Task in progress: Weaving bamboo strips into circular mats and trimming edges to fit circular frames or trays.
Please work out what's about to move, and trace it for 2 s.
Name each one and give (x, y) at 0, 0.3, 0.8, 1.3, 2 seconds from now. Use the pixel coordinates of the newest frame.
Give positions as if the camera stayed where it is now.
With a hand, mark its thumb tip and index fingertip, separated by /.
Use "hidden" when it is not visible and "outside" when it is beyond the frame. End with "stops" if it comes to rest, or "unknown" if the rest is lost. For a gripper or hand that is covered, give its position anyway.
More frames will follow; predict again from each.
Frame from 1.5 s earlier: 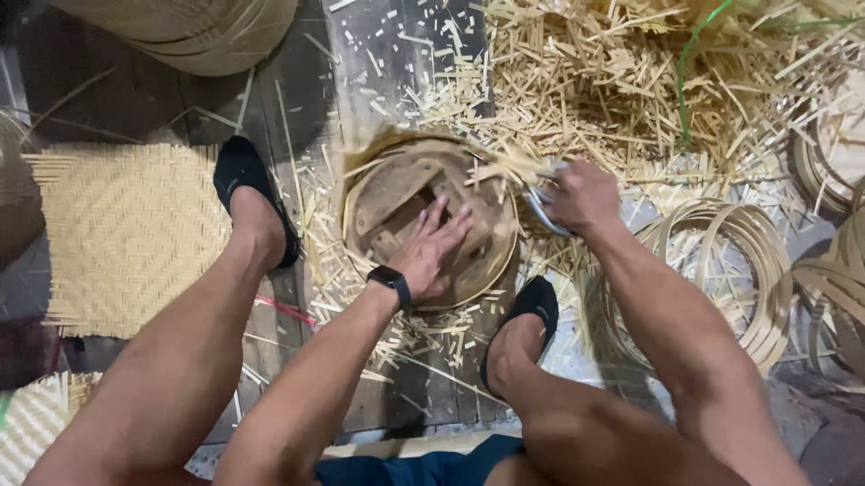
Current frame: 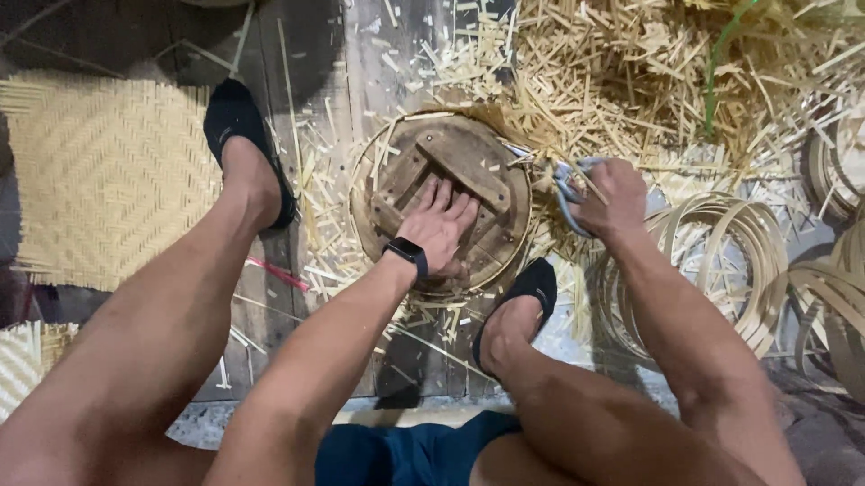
light blue-handled scissors: (562, 178) (566, 177) (562, 177) (578, 151) (611, 144)
left hand: (461, 259)/(473, 197) (447, 243)/(472, 209) (439, 253)/(474, 228) (439, 252)/(471, 240) (469, 222)/(459, 223)
right hand: (564, 189)/(589, 171) (574, 193)/(589, 182) (571, 192)/(598, 180) (592, 168)/(600, 170) (601, 182)/(632, 161)

